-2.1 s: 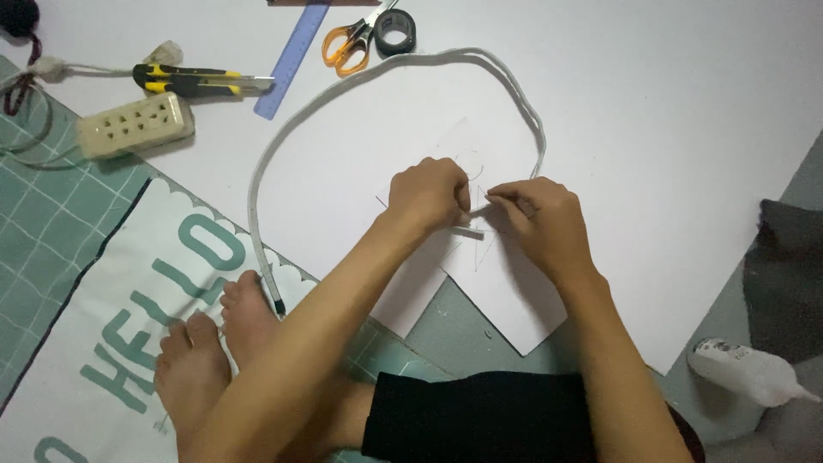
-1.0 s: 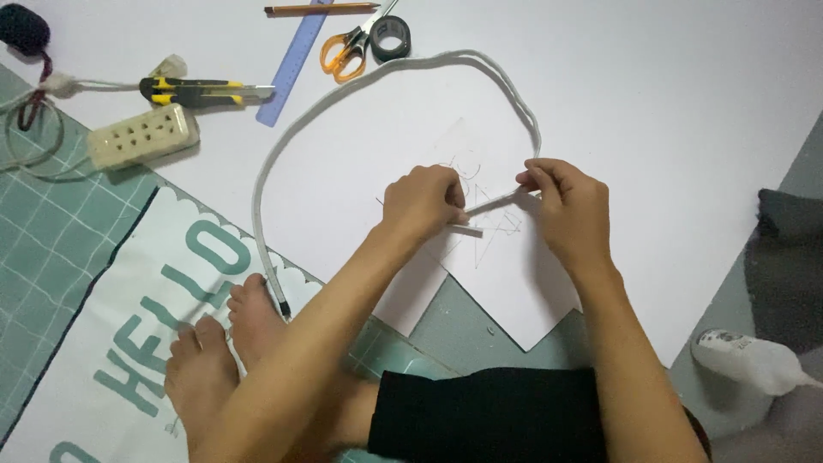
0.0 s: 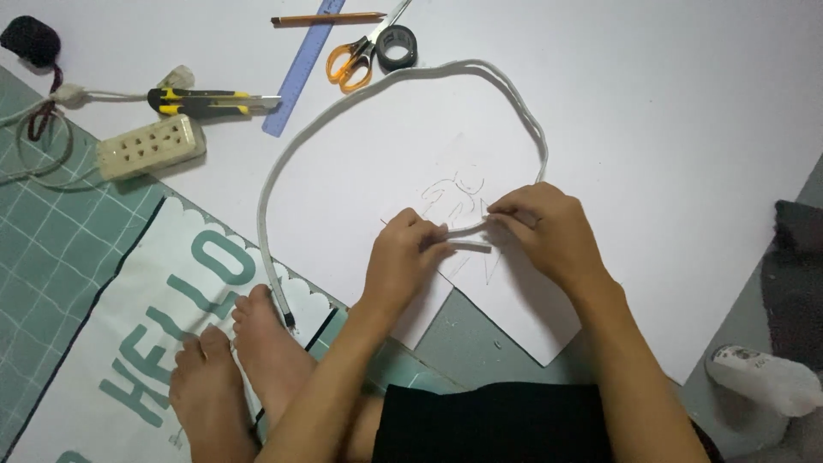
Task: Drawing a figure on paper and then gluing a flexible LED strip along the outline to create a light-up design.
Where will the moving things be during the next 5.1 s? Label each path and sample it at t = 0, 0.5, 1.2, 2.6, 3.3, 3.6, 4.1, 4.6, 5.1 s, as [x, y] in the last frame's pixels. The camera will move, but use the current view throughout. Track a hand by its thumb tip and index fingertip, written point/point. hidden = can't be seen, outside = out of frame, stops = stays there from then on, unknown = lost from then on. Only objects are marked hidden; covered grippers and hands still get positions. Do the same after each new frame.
white flexible LED strip: [435, 71] [435, 80] [427, 84] [412, 73] stops
sheet with figure drawing: [494, 264] [494, 264] [492, 277] [394, 196] stops
left hand: [450, 244]/[443, 238] [448, 248]/[441, 242] [449, 241]/[444, 238] [441, 216]/[433, 206] [454, 216]/[452, 217] [446, 211]/[448, 218] [462, 235]/[457, 241] [471, 267]/[477, 259] [449, 227]/[453, 216]
right hand: [498, 220]/[494, 211] [517, 196]/[504, 197] [519, 203]/[499, 186] [500, 198]/[469, 189] [482, 226]/[434, 223] [476, 238]/[438, 212] [496, 236]/[446, 197] [519, 216]/[464, 189] [511, 210]/[455, 195]

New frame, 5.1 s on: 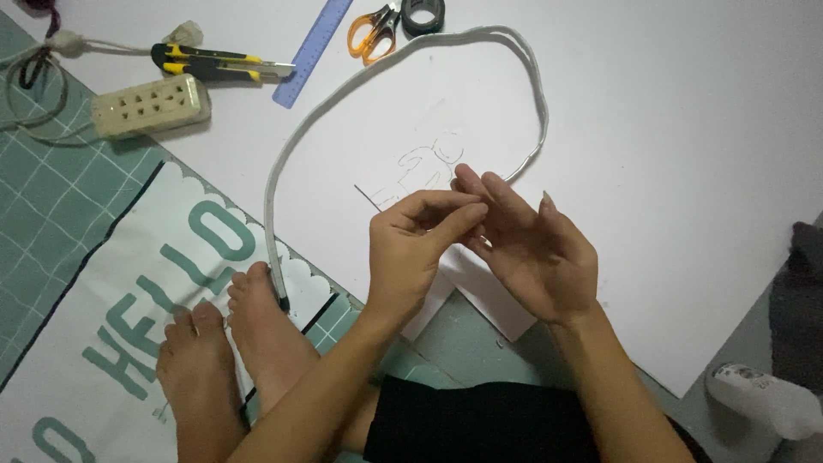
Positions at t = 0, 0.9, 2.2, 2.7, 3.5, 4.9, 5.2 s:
left hand: [474, 214]/[479, 202] [513, 229]/[517, 216] [518, 234]/[524, 219] [511, 226]/[513, 220] [513, 238]/[505, 228] [505, 255]/[502, 249] [510, 252]/[512, 241]
right hand: [545, 200]/[484, 179] [517, 205]/[459, 175] [523, 209]/[473, 166] [514, 211]/[458, 177] [525, 207]/[458, 174] [508, 221]/[490, 154] [548, 211]/[478, 165]

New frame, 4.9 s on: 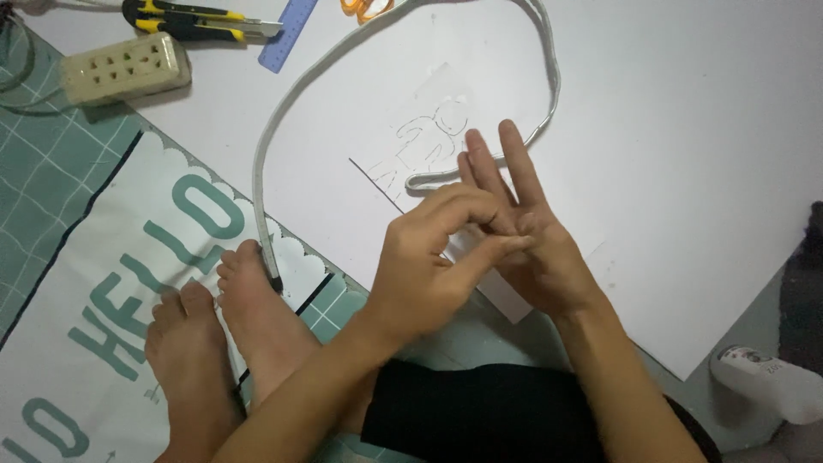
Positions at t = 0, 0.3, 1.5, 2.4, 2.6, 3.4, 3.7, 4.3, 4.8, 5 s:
white flexible LED strip: [393, 13] [393, 13] [393, 13] outside outside outside outside [461, 5] [459, 23] [452, 34]
sheet with figure drawing: [427, 157] [427, 157] [427, 157] [427, 157] [427, 157] [427, 157] [495, 260] [508, 276] [508, 293] [494, 299]
left hand: [516, 242]/[514, 236] [521, 239]/[525, 227] [507, 236]/[501, 233] [434, 197]/[434, 189] [442, 201]/[442, 187] [436, 202]/[430, 192] [455, 238]/[444, 231] [459, 246]/[457, 236] [461, 241]/[462, 226] [470, 241]/[474, 227]
right hand: [521, 205]/[500, 130] [564, 194]/[487, 141] [537, 205]/[495, 150] [588, 130]/[567, 121] [577, 137]/[553, 128] [538, 163]/[546, 155] [574, 144]/[566, 151] [631, 140]/[577, 181] [607, 227]/[585, 210] [584, 230]/[570, 207]

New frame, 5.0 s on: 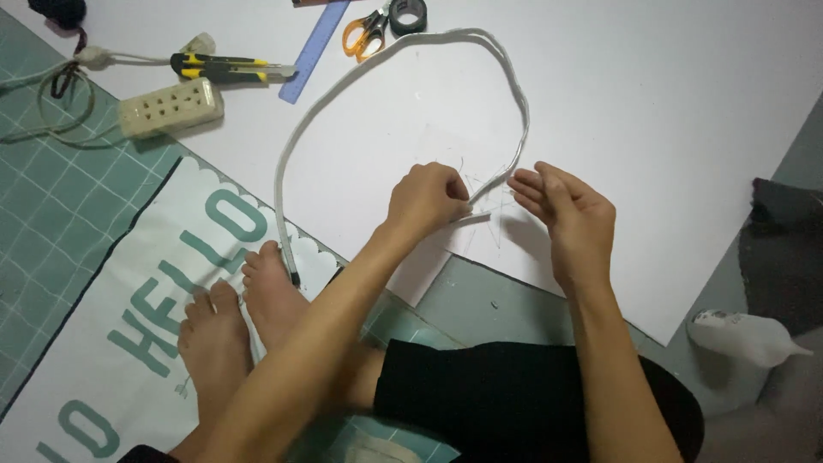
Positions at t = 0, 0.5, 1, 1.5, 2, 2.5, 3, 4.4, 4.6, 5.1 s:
white flexible LED strip: [438, 37] [436, 35] [433, 39] [428, 44] [427, 45] [440, 34] [440, 34] [430, 50] [428, 58] [499, 65]
left hand: [461, 211]/[463, 200] [451, 217]/[455, 208] [455, 214]/[455, 205] [453, 210]/[453, 209] [456, 214]/[455, 205] [478, 181]/[482, 180] [485, 185]/[495, 178] [510, 228]/[482, 172] [504, 223]/[473, 170] [465, 196]/[453, 164]
right hand: [551, 178]/[540, 166] [538, 192]/[524, 168] [539, 171]/[527, 171] [524, 173]/[523, 186] [533, 168]/[536, 172] [498, 188]/[495, 176] [502, 179]/[494, 171] [582, 162]/[567, 159] [658, 246]/[634, 241] [764, 381]/[740, 363]

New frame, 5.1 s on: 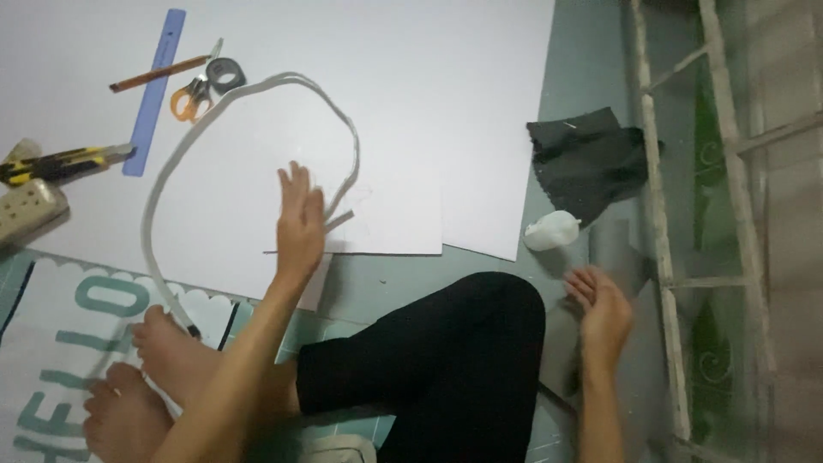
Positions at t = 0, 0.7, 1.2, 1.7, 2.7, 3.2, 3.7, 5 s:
white plastic glue bottle: [553, 231] [553, 231] [572, 217] [401, 203] [355, 156] [356, 152] [347, 158] [345, 147]
left hand: [321, 192]/[306, 167] [301, 192]/[291, 176] [354, 210]/[353, 196] [423, 225]/[413, 169] [362, 189]/[348, 168] [360, 185]/[347, 173] [356, 194]/[348, 189] [361, 191]/[334, 149]
right hand: [600, 277]/[587, 271] [603, 263]/[600, 250] [538, 221]/[581, 201] [415, 250]/[420, 170] [365, 215]/[376, 139] [364, 221]/[377, 137] [375, 240]/[370, 151] [383, 219]/[379, 132]

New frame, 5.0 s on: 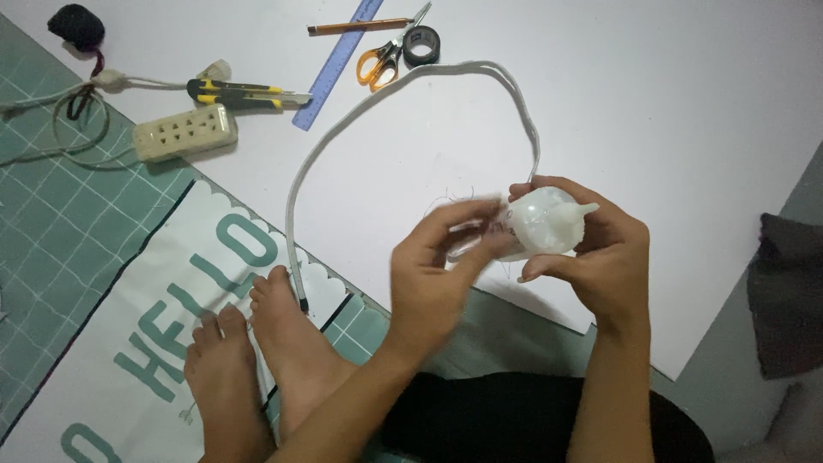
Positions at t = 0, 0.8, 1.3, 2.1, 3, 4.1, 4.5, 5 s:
white plastic glue bottle: [540, 223] [527, 218] [537, 217] [543, 213] [538, 216] [519, 198] [526, 192] [527, 198]
left hand: [510, 249]/[496, 196] [520, 244]/[515, 223] [480, 217]/[487, 190] [481, 220]/[499, 189] [487, 204]/[488, 192] [531, 261]/[485, 180] [507, 250]/[472, 181] [476, 216]/[471, 200]
right hand: [516, 278]/[541, 183] [492, 265]/[526, 185] [504, 257]/[543, 179] [509, 256]/[552, 174] [506, 260]/[545, 174] [484, 207]/[543, 167] [489, 204]/[553, 162] [485, 213]/[548, 165]

